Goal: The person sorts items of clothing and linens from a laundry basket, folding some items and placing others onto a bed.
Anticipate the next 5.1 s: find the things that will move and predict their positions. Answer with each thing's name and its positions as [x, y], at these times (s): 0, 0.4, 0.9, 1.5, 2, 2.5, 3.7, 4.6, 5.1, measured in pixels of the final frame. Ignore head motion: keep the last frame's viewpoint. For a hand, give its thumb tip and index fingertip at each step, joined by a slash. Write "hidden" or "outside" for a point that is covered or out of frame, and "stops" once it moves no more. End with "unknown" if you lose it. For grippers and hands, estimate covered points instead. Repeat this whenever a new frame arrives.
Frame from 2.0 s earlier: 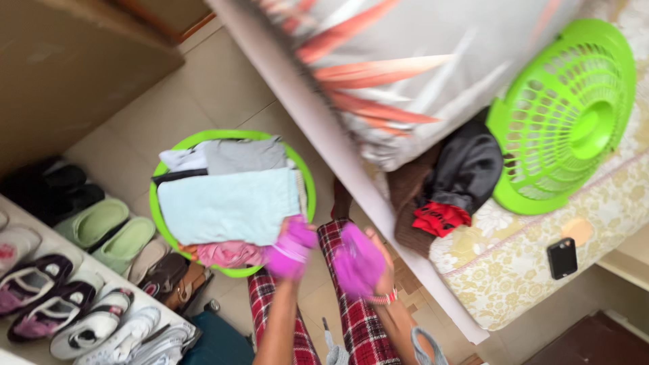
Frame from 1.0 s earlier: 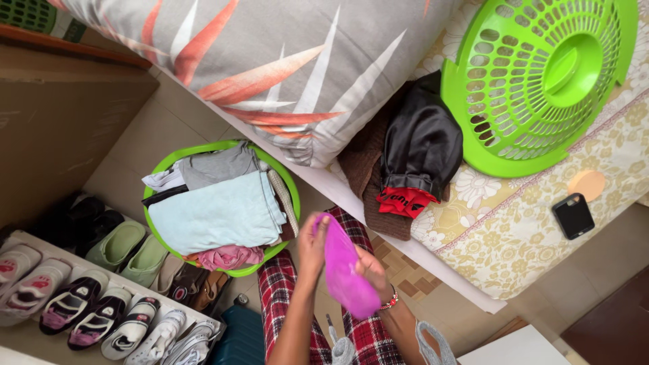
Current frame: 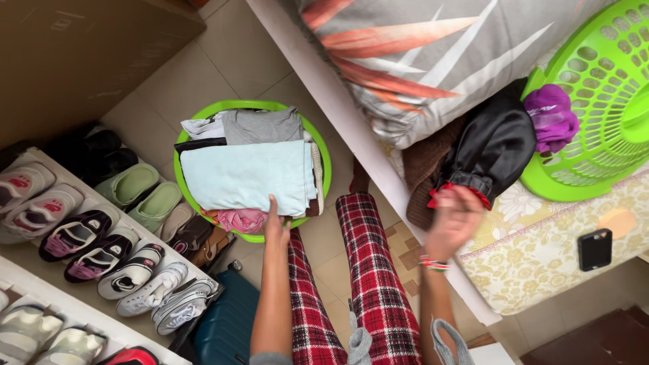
pale blue folded towel: [246, 177] [252, 182] [261, 229] [402, 42] [417, 103] stops
black shorts with white piping: [199, 145] [199, 145] [199, 145] [199, 145] [215, 186] [266, 247] [461, 253] stops
pink top: [241, 220] [241, 220] [241, 220] [241, 220] [241, 220] [241, 220] [241, 220] [242, 223] [255, 227]
left hand: [272, 196]/[276, 202] [274, 196]/[273, 196] [263, 268]/[254, 247] [265, 182]/[236, 160] [219, 166]/[214, 151] [266, 248]/[272, 230] [300, 230]/[285, 221] [243, 226]/[225, 207] [215, 219]/[215, 218]
right hand: [447, 197]/[461, 190] [316, 204]/[332, 179] [306, 233]/[304, 201] [448, 89]/[445, 59] [320, 214]/[319, 209] [285, 263]/[285, 221] [334, 233]/[343, 225] [261, 234]/[254, 213] [265, 239]/[271, 219]

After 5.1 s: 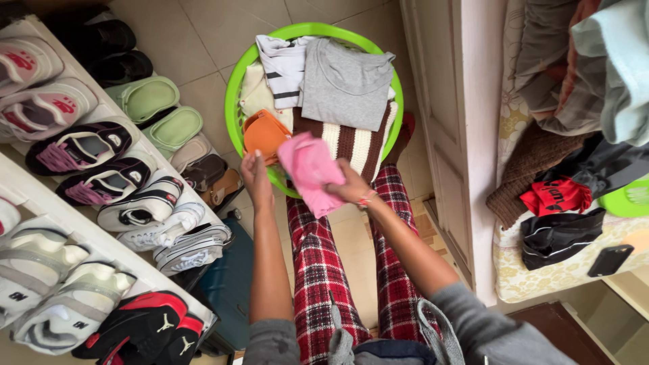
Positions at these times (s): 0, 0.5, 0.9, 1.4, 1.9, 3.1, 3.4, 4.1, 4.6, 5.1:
pink top: [311, 172] [365, 80] [359, 79] [354, 86] [348, 86] hidden hidden hidden hidden hidden
gray t-shirt: [346, 84] [346, 84] [346, 84] [352, 108] [347, 111] hidden hidden hidden hidden hidden
white shirt with dark stripes: [281, 69] [281, 69] [281, 69] [281, 69] [281, 69] [281, 69] [281, 69] [300, 63] [400, 134] outside
left hand: [260, 154]/[252, 153] [312, 121]/[307, 121] [327, 101]/[289, 108] [324, 83]/[314, 84] [322, 94]/[296, 85] unknown
right hand: [326, 187]/[331, 165] [350, 141]/[346, 138] [377, 105]/[408, 72] [374, 123]/[377, 110] [376, 96]/[390, 93] outside outside [355, 108]/[348, 112] [463, 168]/[488, 135] outside

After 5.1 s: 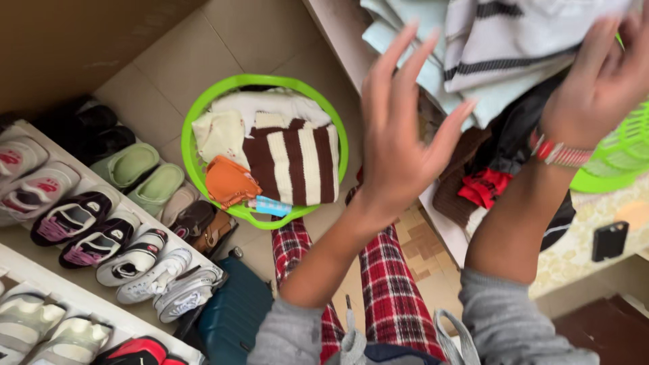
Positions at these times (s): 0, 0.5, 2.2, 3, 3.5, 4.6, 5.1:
orange bra: [230, 181] [234, 180] outside stops
brown and cream striped knit: [292, 164] [292, 164] [292, 164] [285, 175] [296, 211] [636, 57] [587, 106]
left hand: [465, 104]/[421, 50] [247, 194]/[209, 178] [370, 177]/[333, 145] [302, 210]/[296, 207] [254, 239]/[265, 229] [623, 74]/[579, 22] [442, 159]/[432, 142]
right hand: [610, 25]/[639, 4] [321, 195]/[321, 187] outside [300, 177]/[299, 143] [316, 223]/[311, 185] [618, 138]/outside [639, 184]/outside

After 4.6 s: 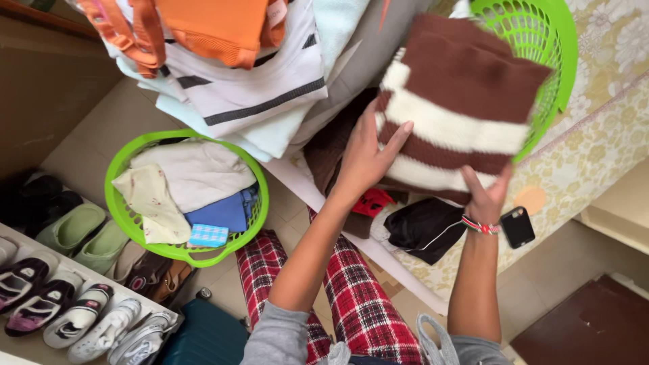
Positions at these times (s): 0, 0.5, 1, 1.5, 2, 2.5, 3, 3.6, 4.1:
brown and cream striped knit: [456, 109] [449, 150] stops
small blue plaid cloth: [209, 235] [209, 235] [209, 235] [216, 264] [182, 280] [151, 296] [174, 296] [272, 297] [428, 251]
small pale pink cloth: hidden hidden hidden [204, 263] [204, 263] [203, 263] [232, 257] [323, 269] [479, 239]
left hand: [412, 136]/[378, 97] [323, 209]/[317, 194] [228, 271]/[221, 270] [195, 268]/[192, 268] [193, 277]/[196, 274] [166, 292]/[168, 287] [190, 292]/[194, 284] [282, 287]/[295, 269] [406, 245]/[409, 233]
right hand: [463, 175]/[496, 148] [484, 214]/[495, 208] [246, 272]/[251, 253] [235, 260]/[235, 251] [212, 273]/[214, 268] [212, 263]/[207, 259] [237, 259]/[238, 246] [327, 272]/[329, 252] [489, 246]/[508, 237]

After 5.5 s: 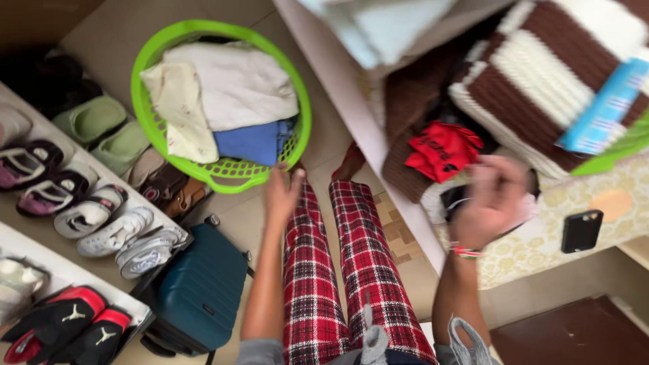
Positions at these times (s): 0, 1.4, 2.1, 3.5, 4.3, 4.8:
cream floral garment: [180, 109] [197, 155] [272, 151] hidden hidden hidden
white folded towel: [241, 85] [237, 102] [317, 218] [558, 52] stops
folded cornflower blue trousers: [249, 143] [249, 143] [249, 143] [249, 143] [262, 152] [265, 153]
left hand: [301, 173]/[287, 165] [207, 180]/[193, 170] [302, 224]/[304, 206] [368, 204]/[344, 177] [261, 196]/[251, 182] [257, 190]/[248, 179]
right hand: [480, 165]/[484, 162] [257, 134]/[258, 106] [337, 262]/[341, 211] [513, 178]/[532, 160] [287, 159]/[286, 125] [287, 169]/[289, 145]

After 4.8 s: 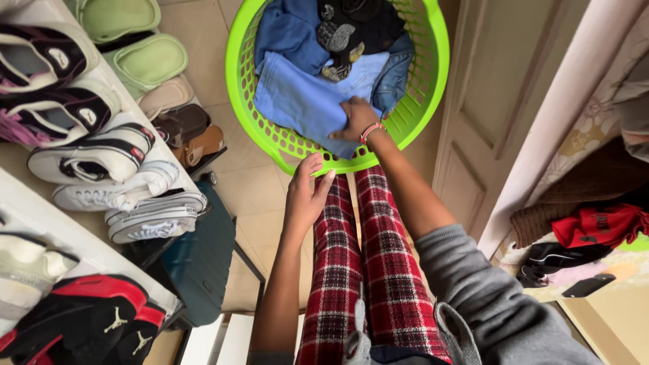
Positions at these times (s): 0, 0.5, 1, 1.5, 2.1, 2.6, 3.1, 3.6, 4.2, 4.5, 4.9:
folded cornflower blue trousers: [302, 104] [297, 152] [283, 204] [289, 217] [305, 227] [345, 131] [371, 179] [492, 218] outside outside outside
left hand: [333, 174]/[316, 153] [260, 177]/[272, 163] [261, 239]/[273, 209] [270, 254]/[277, 235] [238, 249]/[279, 226] [294, 160]/[301, 141] [304, 165]/[327, 154] [379, 170]/[399, 158] [648, 129]/outside outside [588, 114]/[615, 111]
right hand: [332, 138]/[340, 109] [339, 203]/[335, 178] [340, 220]/[347, 190] [325, 228]/[322, 179] [343, 240]/[333, 186] [356, 201]/[381, 151] [438, 229]/[465, 186] [559, 269]/[585, 232] outside outside outside

